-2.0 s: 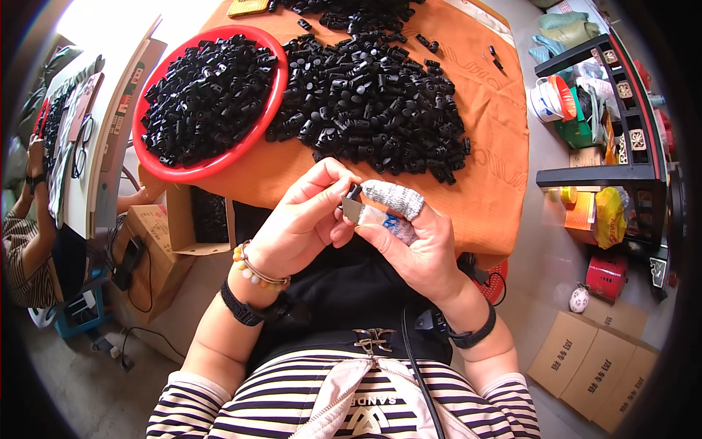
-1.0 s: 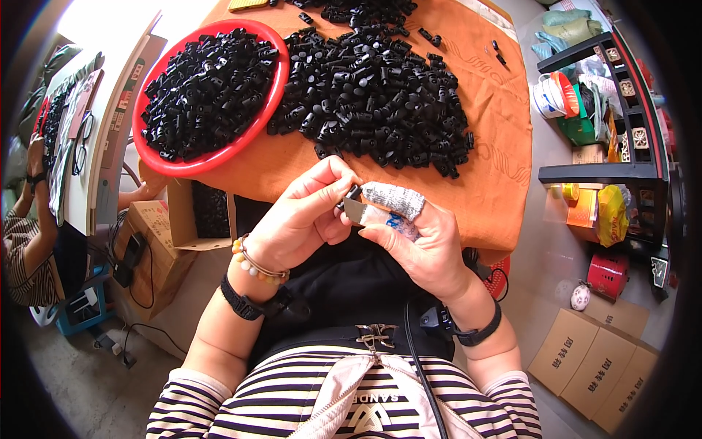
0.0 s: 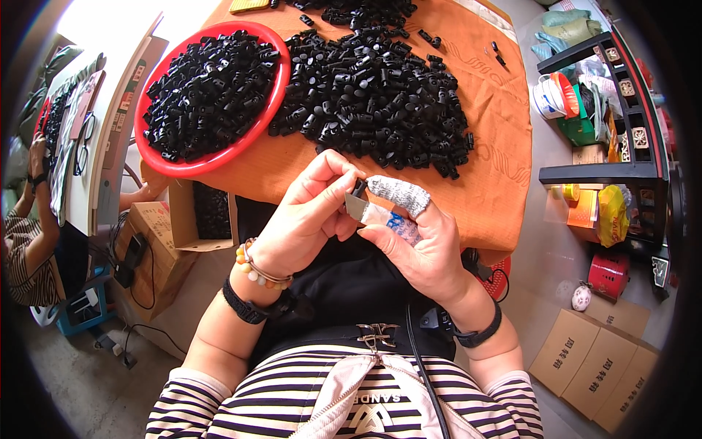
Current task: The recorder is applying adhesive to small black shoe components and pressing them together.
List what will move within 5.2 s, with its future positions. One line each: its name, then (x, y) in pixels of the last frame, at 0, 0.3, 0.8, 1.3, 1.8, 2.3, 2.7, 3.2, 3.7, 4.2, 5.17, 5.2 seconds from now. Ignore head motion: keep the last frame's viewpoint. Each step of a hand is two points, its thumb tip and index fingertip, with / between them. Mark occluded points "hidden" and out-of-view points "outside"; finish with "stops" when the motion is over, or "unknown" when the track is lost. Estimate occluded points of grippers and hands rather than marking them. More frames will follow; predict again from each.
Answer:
small blade with tape-wrapped handle: (376, 215) (376, 215) (378, 211) (381, 207) (376, 216) (393, 187) (386, 157) (475, 161) (448, 171) (436, 185) (378, 215) (378, 215)
small black plastic part: (358, 189) (357, 189) (354, 188) (352, 193) (355, 190) (356, 196) (363, 203) (204, 92) hidden hidden hidden hidden
small black plastic part: hidden hidden hidden hidden hidden hidden hidden hidden hidden (415, 187) (361, 190) (361, 191)
left hand: (345, 170)/(354, 177) (345, 172)/(352, 179) (343, 171)/(348, 178) (342, 171)/(351, 176) (343, 173)/(353, 180) (348, 176)/(363, 174) (355, 183)/(367, 192) (183, 110)/(201, 90) (278, 144)/(297, 124) (378, 198)/(382, 184) (352, 173)/(363, 179) (353, 174)/(363, 178)

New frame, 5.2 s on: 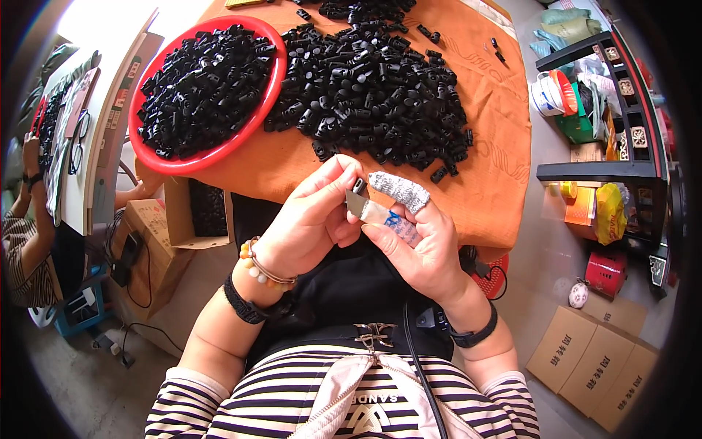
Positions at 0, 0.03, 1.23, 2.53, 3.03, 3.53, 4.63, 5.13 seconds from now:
small blade with tape-wrapped handle: (375, 213) (375, 213) (372, 212) (374, 207) (369, 215) (387, 190) (434, 170) (445, 172)
left hand: (349, 170)/(360, 176) (349, 171)/(360, 175) (349, 174)/(354, 181) (344, 172)/(353, 178) (343, 167)/(353, 174) (348, 174)/(359, 176) (168, 98)/(185, 73) (314, 154)/(335, 143)
right hand: (373, 224)/(378, 181) (374, 224)/(380, 181) (370, 224)/(372, 188) (373, 221)/(373, 188) (368, 225)/(370, 189) (387, 203)/(387, 169) (425, 183)/(431, 156) (430, 179)/(455, 146)

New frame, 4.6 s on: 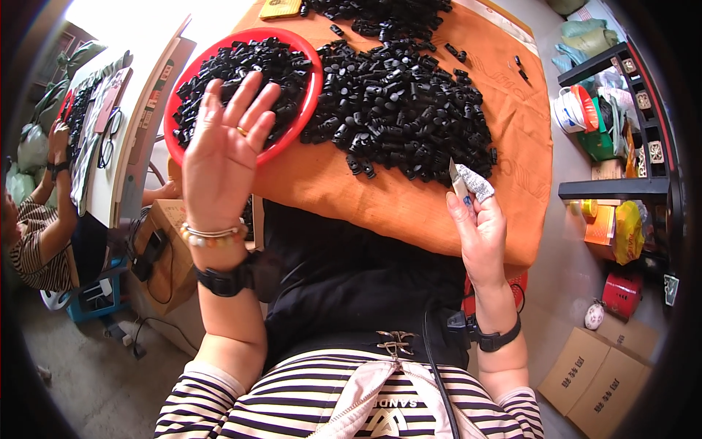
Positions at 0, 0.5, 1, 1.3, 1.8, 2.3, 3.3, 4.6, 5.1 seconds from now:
small blade with tape-wrapped handle: (460, 187) (470, 189) (460, 194) (440, 204) (435, 211) (435, 204) (406, 220) stops
small black plastic part: hidden hidden hidden (430, 209) (406, 211) (409, 217) (394, 197) stops
left hand: (210, 102)/(226, 81) (349, 167)/(369, 157) (407, 210)/(414, 204) (413, 208)/(417, 200) (397, 197)/(413, 199) (402, 205)/(414, 205) (381, 183)/(393, 189) stops
right hand: (451, 199)/(458, 173) (456, 196)/(480, 164) (451, 202)/(469, 171) (426, 215)/(446, 167) (419, 223)/(435, 170) (419, 215)/(430, 173) (405, 230)/(409, 197) stops

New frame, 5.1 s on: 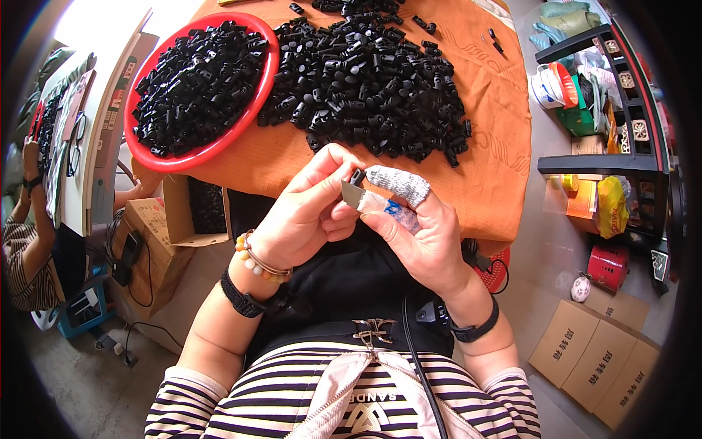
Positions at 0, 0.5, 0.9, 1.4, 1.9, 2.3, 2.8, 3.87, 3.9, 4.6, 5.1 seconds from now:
small blade with tape-wrapped handle: (372, 203) (397, 171) (389, 152) (419, 162) (455, 155) (457, 158) (459, 157) (392, 193) (390, 194) (380, 201) (384, 196)
small black plastic part: (355, 180) (356, 185) (360, 192) (275, 110) hidden hidden hidden hidden hidden hidden hidden
left hand: (343, 163)/(358, 171) (348, 167)/(363, 173) (353, 172)/(368, 180) (260, 118)/(277, 100) (162, 106)/(183, 68) (342, 169)/(355, 153) (369, 190)/(377, 181) (350, 167)/(373, 163) (347, 166)/(372, 161) (346, 167)/(361, 169) (346, 167)/(359, 174)
right hand: (372, 213)/(374, 179) (396, 187)/(398, 150) (374, 170)/(385, 128) (405, 174)/(409, 142) (434, 166)/(453, 136) (445, 166)/(463, 138) (451, 164)/(466, 137) (391, 209)/(400, 152) (390, 212)/(398, 156) (375, 214)/(379, 173) (378, 215)/(381, 177)

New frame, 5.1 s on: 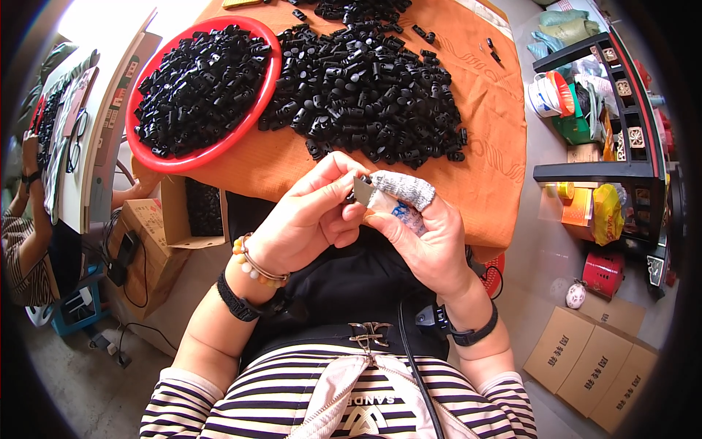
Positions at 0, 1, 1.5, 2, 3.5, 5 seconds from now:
small blade with tape-wrapped handle: (382, 202) (376, 207) (395, 184) (392, 156) (411, 174) (383, 204)
small black plastic part: (315, 150) (315, 150) (315, 150) (315, 150) (315, 150) (364, 179)
left hand: (345, 173)/(358, 179) (346, 175)/(355, 173) (351, 179)/(363, 174) (347, 178)/(364, 179) (320, 163)/(311, 142) (353, 199)/(367, 164)
right hand: (376, 220)/(379, 183) (373, 219)/(376, 183) (395, 194)/(397, 153) (378, 170)/(388, 131) (401, 186)/(405, 158) (380, 221)/(383, 176)

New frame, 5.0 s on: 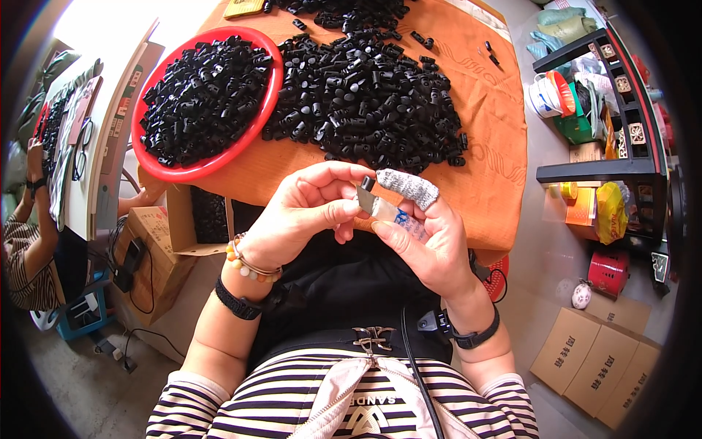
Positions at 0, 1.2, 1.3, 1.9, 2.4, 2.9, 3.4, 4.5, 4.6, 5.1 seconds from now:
small blade with tape-wrapped handle: (385, 211) (388, 209) (389, 209) (385, 219) (384, 219) (400, 194) (392, 164) (421, 173) (421, 173) (413, 178)
small black plastic part: (335, 157) (335, 157) (335, 157) (335, 157) (335, 157) (335, 157) (335, 157) (335, 157) (335, 157) (328, 171)
left hand: (355, 206)/(368, 171) (354, 210)/(368, 178) (354, 210)/(368, 178) (354, 210)/(365, 175) (352, 213)/(363, 176) (352, 211)/(366, 179) (351, 212)/(370, 183) (317, 167)/(318, 154) (329, 176)/(330, 158) (333, 173)/(332, 158)
right hand: (382, 227)/(384, 183) (384, 227)/(383, 190) (385, 227)/(384, 190) (382, 231)/(384, 192) (383, 230)/(382, 192) (397, 211)/(393, 176) (380, 181)/(387, 140) (413, 184)/(413, 160) (414, 185)/(414, 160) (406, 190)/(407, 165)

